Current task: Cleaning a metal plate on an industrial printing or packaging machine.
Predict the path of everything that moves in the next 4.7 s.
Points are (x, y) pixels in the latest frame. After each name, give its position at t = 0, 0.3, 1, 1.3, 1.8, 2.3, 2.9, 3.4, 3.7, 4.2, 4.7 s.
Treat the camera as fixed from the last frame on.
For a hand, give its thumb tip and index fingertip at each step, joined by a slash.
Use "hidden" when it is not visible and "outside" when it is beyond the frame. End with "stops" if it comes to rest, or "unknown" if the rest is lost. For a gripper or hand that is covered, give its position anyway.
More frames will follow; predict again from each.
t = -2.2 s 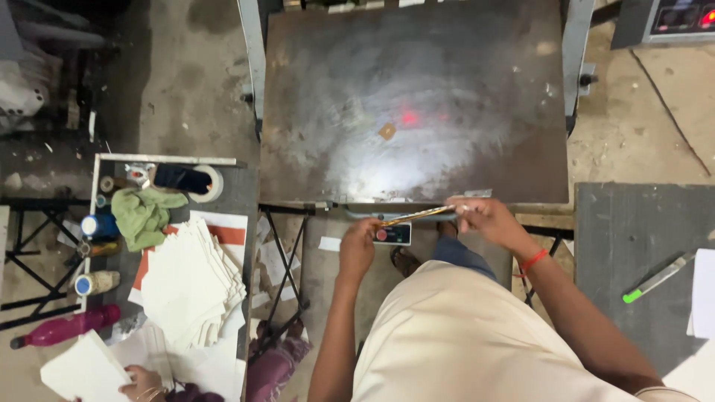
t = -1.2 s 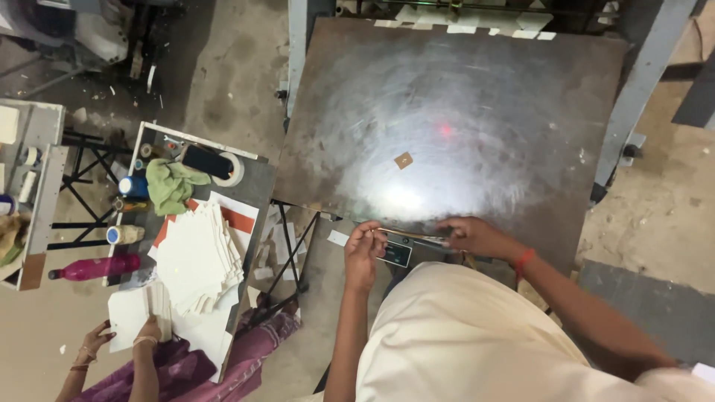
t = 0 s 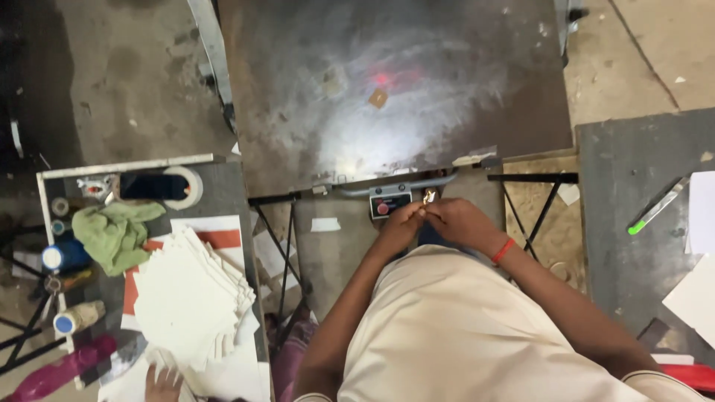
gold foil strip: (429, 198) (429, 227) (418, 226) (415, 211) (407, 226) (406, 213) (343, 314) (354, 264) (367, 198) hidden hidden
green utility knife: (657, 207) (657, 207) (657, 207) (657, 207) (657, 207) (657, 207) (657, 207) (657, 207) (657, 207) (657, 207) (677, 202)
left hand: (425, 211)/(432, 211) (426, 233)/(420, 242) (416, 217)/(414, 235) (414, 211)/(413, 224) (395, 208)/(397, 217) (390, 202)/(401, 209) (330, 346)/(327, 353) (324, 270)/(324, 268) (360, 205)/(357, 195) (386, 214)/(362, 185) (390, 212)/(356, 194)
right hand: (428, 219)/(429, 218) (423, 217)/(423, 213) (419, 216)/(405, 211) (423, 209)/(420, 207) (412, 216)/(394, 213) (413, 203)/(405, 202) (467, 234)/(462, 216) (465, 240)/(465, 235) (481, 229)/(480, 222) (607, 242)/(609, 243) (638, 220)/(646, 223)

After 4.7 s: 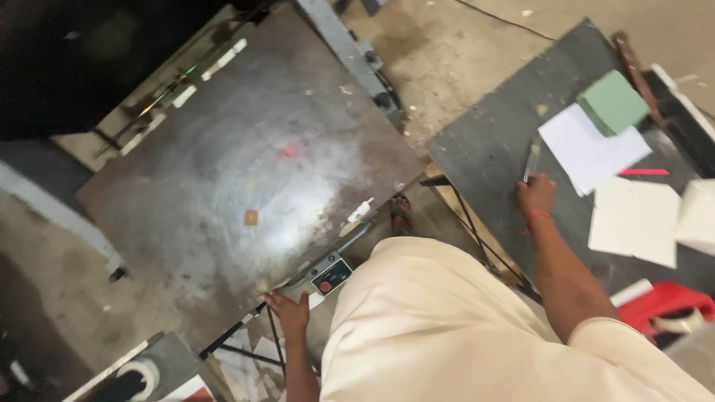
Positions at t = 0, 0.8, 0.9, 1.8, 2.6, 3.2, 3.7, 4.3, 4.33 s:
green utility knife: (532, 163) (422, 124) (367, 145) (300, 216) (327, 178) (314, 196) (283, 214) (320, 188) (322, 188)
magenta plastic bottle: outside outside outside outside outside outside outside (142, 327) (146, 326)
left hand: (308, 290)/(271, 290) (312, 280)/(275, 287) (311, 282)/(272, 288) (309, 287)/(282, 275) outside outside outside (185, 301)/(174, 307) (191, 294)/(177, 301)
right hand: (521, 182)/(531, 179) (435, 139)/(433, 143) (386, 154)/(387, 155) (320, 198)/(337, 217) (337, 166)/(361, 187) (333, 181)/(349, 192) (306, 215)/(330, 212) (345, 186)/(357, 187) (346, 185)/(359, 187)

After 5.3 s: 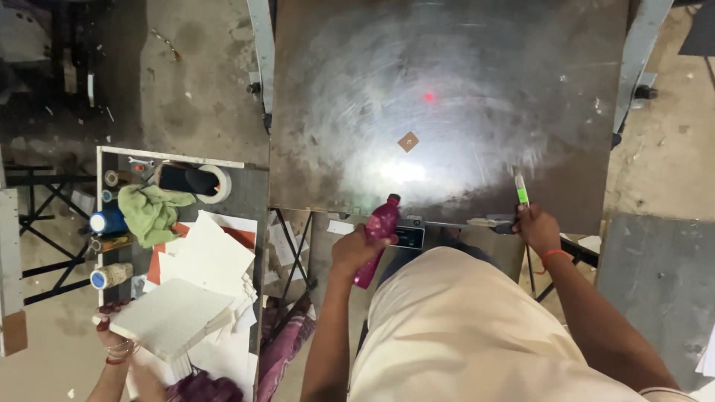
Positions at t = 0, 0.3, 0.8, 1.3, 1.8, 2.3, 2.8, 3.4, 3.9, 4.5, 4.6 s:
green utility knife: (521, 191) (525, 200) (526, 209) (511, 209) (431, 210) (407, 170) (400, 163) (401, 159) (395, 160) (392, 155) (387, 171)
magenta plastic bottle: (378, 237) (370, 227) (360, 227) (345, 221) (304, 179) (312, 174) stops
left hand: (392, 240)/(365, 233) (383, 232)/(361, 223) (370, 234)/(350, 222) (359, 227)/(337, 217) (326, 184)/(294, 170) (330, 177)/(296, 170) (330, 178)/(302, 171) (329, 177)/(304, 170) (329, 177)/(296, 168) stops
right hand: (520, 205)/(519, 217) (521, 213)/(519, 226) (521, 223)/(521, 231) (507, 226)/(508, 232) (437, 221)/(437, 225) (417, 185)/(417, 175) (417, 180)/(407, 163) (415, 174)/(408, 160) (404, 175)/(403, 161) (393, 174)/(398, 160) (393, 184)/(397, 167)

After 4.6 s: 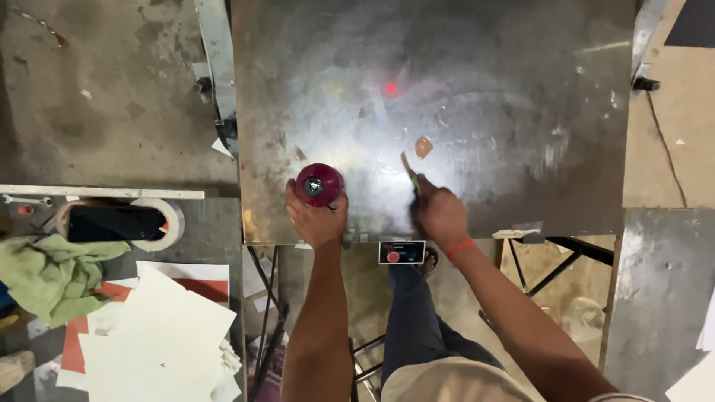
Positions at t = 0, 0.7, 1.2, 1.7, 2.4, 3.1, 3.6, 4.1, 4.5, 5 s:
green utility knife: (412, 175) (422, 179) (427, 182) (415, 178) (437, 158) (420, 181) (431, 172) (440, 176) (419, 181) (404, 195)
right hand: (423, 191)/(424, 170) (436, 189)/(431, 174) (442, 187)/(436, 175) (431, 195)/(424, 175) (449, 172)/(441, 154) (438, 193)/(430, 174) (447, 186)/(439, 169) (454, 186)/(445, 170) (435, 197)/(426, 174) (419, 209)/(410, 188)

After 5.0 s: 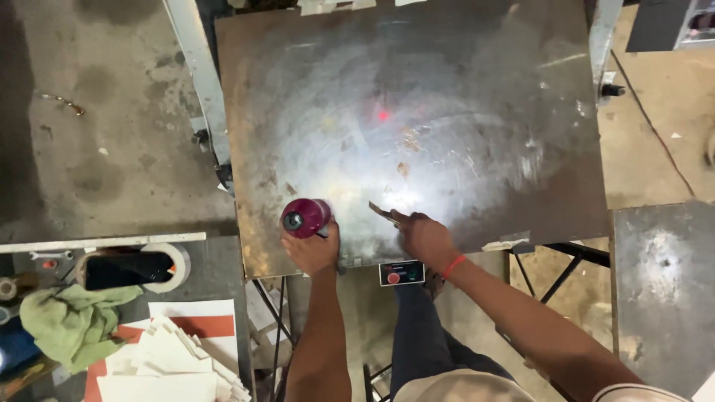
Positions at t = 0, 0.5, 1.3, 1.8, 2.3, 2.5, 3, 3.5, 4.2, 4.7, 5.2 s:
green utility knife: (390, 216) (386, 181) (407, 160) (414, 194) (388, 192) (411, 150) (411, 167) (423, 174) (420, 188) (454, 177) (458, 167)
right hand: (406, 227)/(395, 208) (396, 201)/(390, 190) (409, 188)/(410, 179) (419, 197)/(413, 187) (407, 201)/(403, 183) (418, 176)/(421, 167) (420, 175)/(416, 166) (426, 189)/(419, 172) (435, 195)/(433, 187) (459, 198)/(453, 181) (468, 187)/(462, 171)

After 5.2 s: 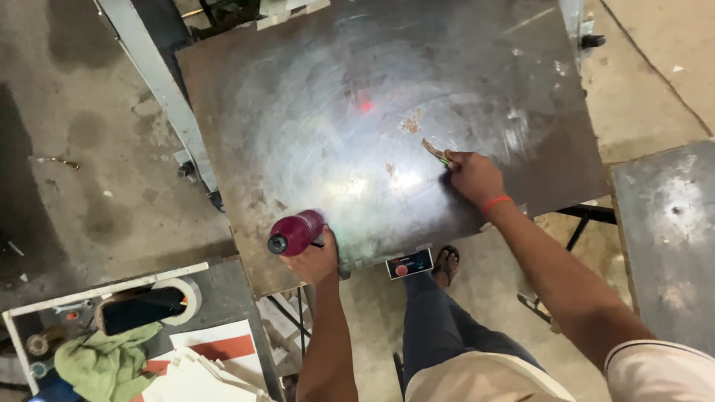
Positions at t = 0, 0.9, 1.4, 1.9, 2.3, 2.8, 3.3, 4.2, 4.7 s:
green utility knife: (439, 155) (441, 160) (441, 173) (441, 193) (434, 183) (438, 157) (453, 146) (384, 151) (525, 111)
right hand: (453, 174)/(445, 158) (454, 173)/(456, 169) (459, 183)/(450, 169) (457, 200)/(452, 189) (450, 192)/(449, 181) (453, 179)/(440, 164) (465, 164)/(459, 150) (401, 184)/(393, 157) (520, 139)/(521, 132)

